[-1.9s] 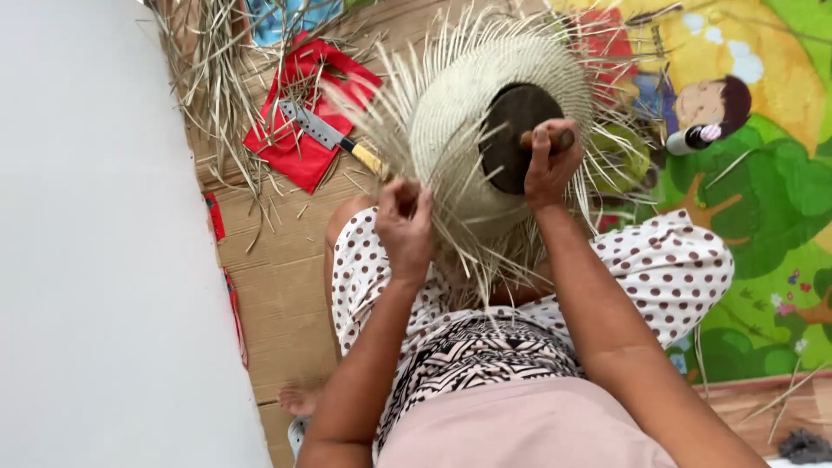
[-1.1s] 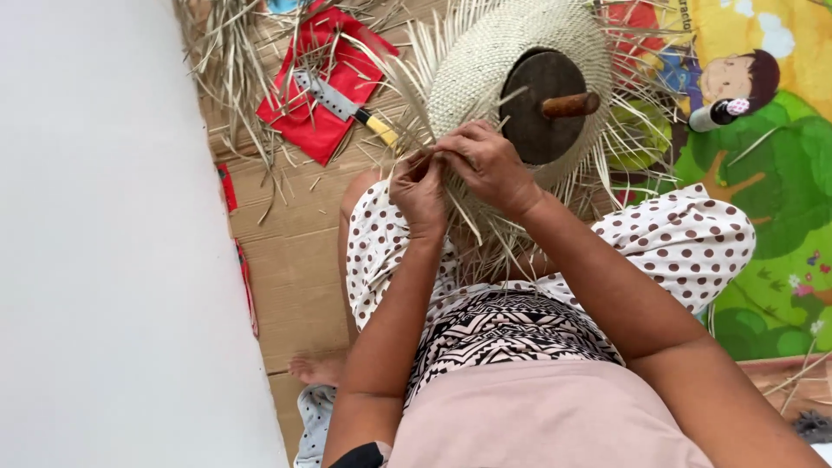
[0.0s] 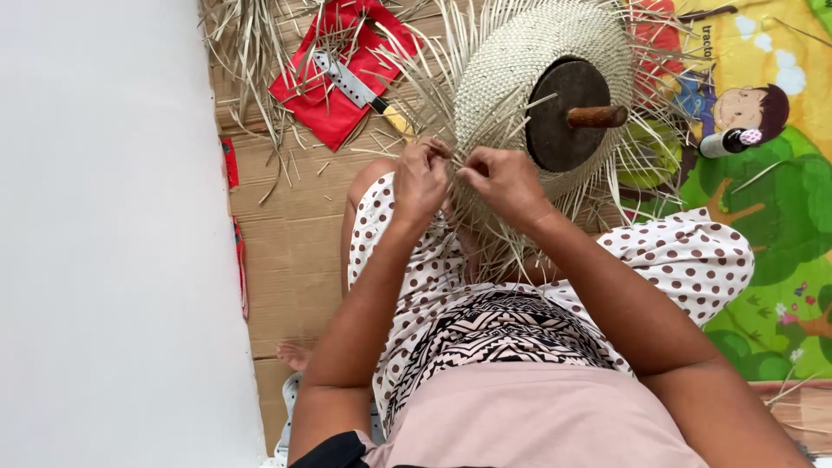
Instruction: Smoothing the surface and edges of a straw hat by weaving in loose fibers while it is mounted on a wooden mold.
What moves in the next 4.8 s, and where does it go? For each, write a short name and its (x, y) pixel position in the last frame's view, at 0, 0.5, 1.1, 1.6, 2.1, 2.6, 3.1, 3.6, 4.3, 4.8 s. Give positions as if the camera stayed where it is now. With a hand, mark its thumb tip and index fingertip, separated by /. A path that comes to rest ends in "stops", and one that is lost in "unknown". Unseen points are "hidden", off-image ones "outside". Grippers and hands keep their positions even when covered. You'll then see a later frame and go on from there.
left hand: (435, 162)/(449, 160) (455, 168)/(452, 163) (455, 158)/(448, 154) (457, 162)/(455, 156) (456, 158)/(461, 158) (451, 157)/(459, 173) (454, 148)/(447, 149) (430, 165)/(442, 160) (450, 162)/(449, 157) (450, 157)/(445, 153)
right hand: (461, 172)/(467, 176) (479, 129)/(484, 135) (447, 155)/(452, 150) (435, 136)/(436, 139) (456, 137)/(460, 143) (471, 172)/(474, 173) (454, 141)/(456, 143) (462, 172)/(474, 168) (477, 127)/(484, 128) (443, 153)/(448, 142)

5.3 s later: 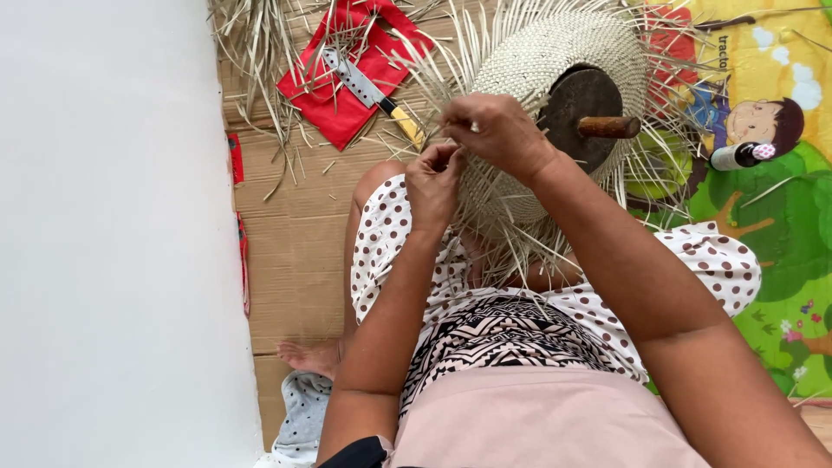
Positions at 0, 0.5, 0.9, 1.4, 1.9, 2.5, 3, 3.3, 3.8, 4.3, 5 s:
left hand: (466, 151)/(468, 148) (468, 149)/(471, 150) (457, 153)/(463, 156) (467, 138)/(450, 138) (440, 155)/(453, 154) (457, 152)/(459, 146) (458, 150)/(457, 144) (457, 151)/(462, 144) (465, 148)/(469, 151) (459, 145)/(465, 143) (465, 138)/(473, 146)
right hand: (448, 127)/(449, 127) (447, 122)/(444, 126) (474, 157)/(475, 159) (467, 130)/(461, 125) (467, 169)/(480, 169) (483, 122)/(493, 127) (460, 145)/(469, 138) (462, 143)/(466, 146) (474, 135)/(471, 145) (479, 150)/(475, 153) (475, 157)/(480, 159)

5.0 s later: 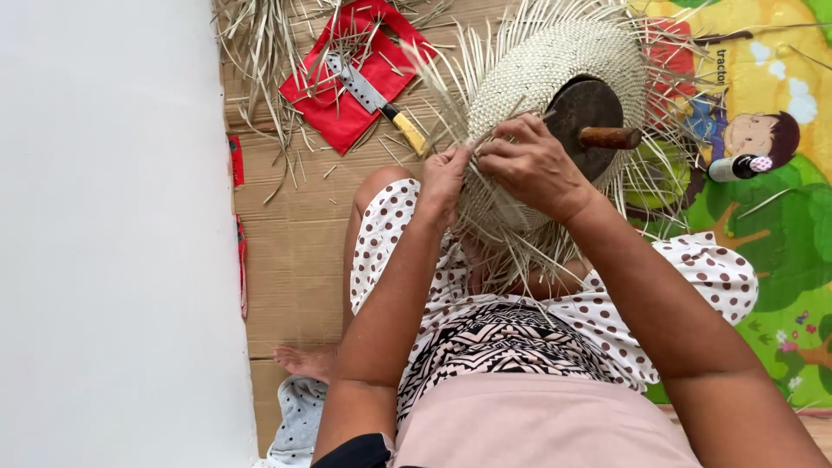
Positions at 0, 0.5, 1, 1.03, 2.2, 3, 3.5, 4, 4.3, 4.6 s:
left hand: (469, 145)/(476, 152) (468, 136)/(458, 143) (449, 146)/(455, 143) (453, 148)/(455, 146) (462, 147)/(462, 143) (465, 143)/(471, 143) (464, 142)/(467, 143) (474, 137)/(463, 132) (464, 147)/(459, 150) (445, 144)/(459, 147)
right hand: (478, 163)/(484, 165) (459, 134)/(461, 133) (468, 151)/(474, 156) (471, 146)/(476, 153) (476, 144)/(471, 150) (460, 122)/(459, 128) (476, 146)/(478, 148) (475, 129)/(476, 128) (453, 162)/(468, 153) (463, 158)/(467, 161)

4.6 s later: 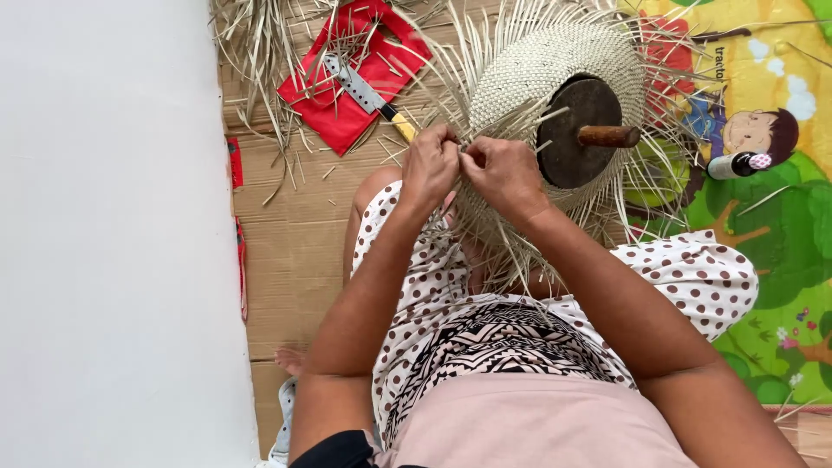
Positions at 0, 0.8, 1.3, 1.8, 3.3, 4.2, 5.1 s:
left hand: (445, 145)/(459, 148) (460, 148)/(462, 145) (462, 142)/(464, 136) (464, 143)/(463, 135) (462, 123)/(463, 131) (458, 141)/(459, 136) (457, 145)/(463, 146)
right hand: (463, 159)/(467, 162) (493, 122)/(499, 116) (473, 142)/(468, 147) (458, 115)/(464, 115) (452, 136)/(451, 136) (491, 112)/(498, 113) (480, 142)/(471, 142)

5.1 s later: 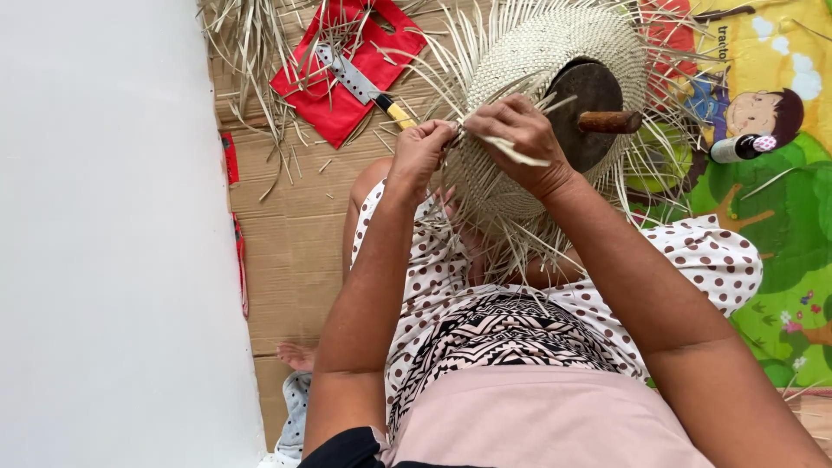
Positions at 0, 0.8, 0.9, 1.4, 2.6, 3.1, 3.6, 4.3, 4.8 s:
woven straw hat on wooden mold: (554, 109) (557, 108) (556, 108) (556, 109) (548, 92) (540, 72) (562, 61) (531, 93) (526, 92)
left hand: (452, 128)/(457, 129) (457, 124)/(464, 122) (455, 121)/(462, 119) (457, 122)/(462, 123) (447, 101)/(447, 96) (431, 93)/(425, 97) (453, 76)/(450, 77) (452, 153)/(453, 146) (461, 142)/(450, 139)
right hand: (475, 124)/(465, 124) (479, 124)/(472, 120) (475, 107)/(475, 110) (478, 132)/(467, 131) (445, 81)/(455, 81) (497, 145)/(490, 140) (619, 40)/(609, 63) (571, 64)/(550, 51) (523, 120)/(494, 121)

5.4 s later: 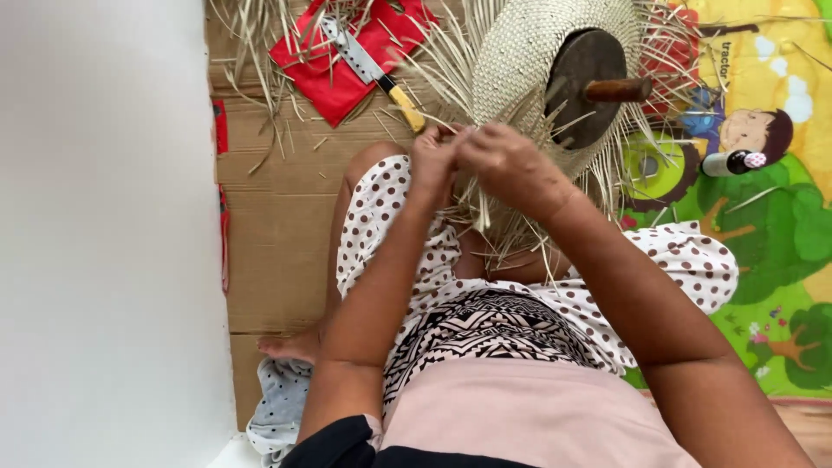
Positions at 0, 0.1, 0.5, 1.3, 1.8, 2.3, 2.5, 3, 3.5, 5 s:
left hand: (467, 125)/(456, 124) (473, 138)/(451, 131) (454, 135)/(456, 135) (462, 136)/(462, 134) (467, 149)/(467, 141) (460, 148)/(458, 142) (461, 146)/(460, 140) (458, 146)/(455, 143) (457, 148)/(456, 146) (478, 145)/(476, 137)
right hand: (466, 150)/(462, 152) (460, 170)/(456, 154) (477, 155)/(489, 151) (475, 152)/(481, 150) (483, 109)/(497, 110) (632, 84)/(621, 77) (572, 119)/(561, 83) (549, 123)/(543, 80) (551, 135)/(547, 75) (486, 137)/(487, 127)

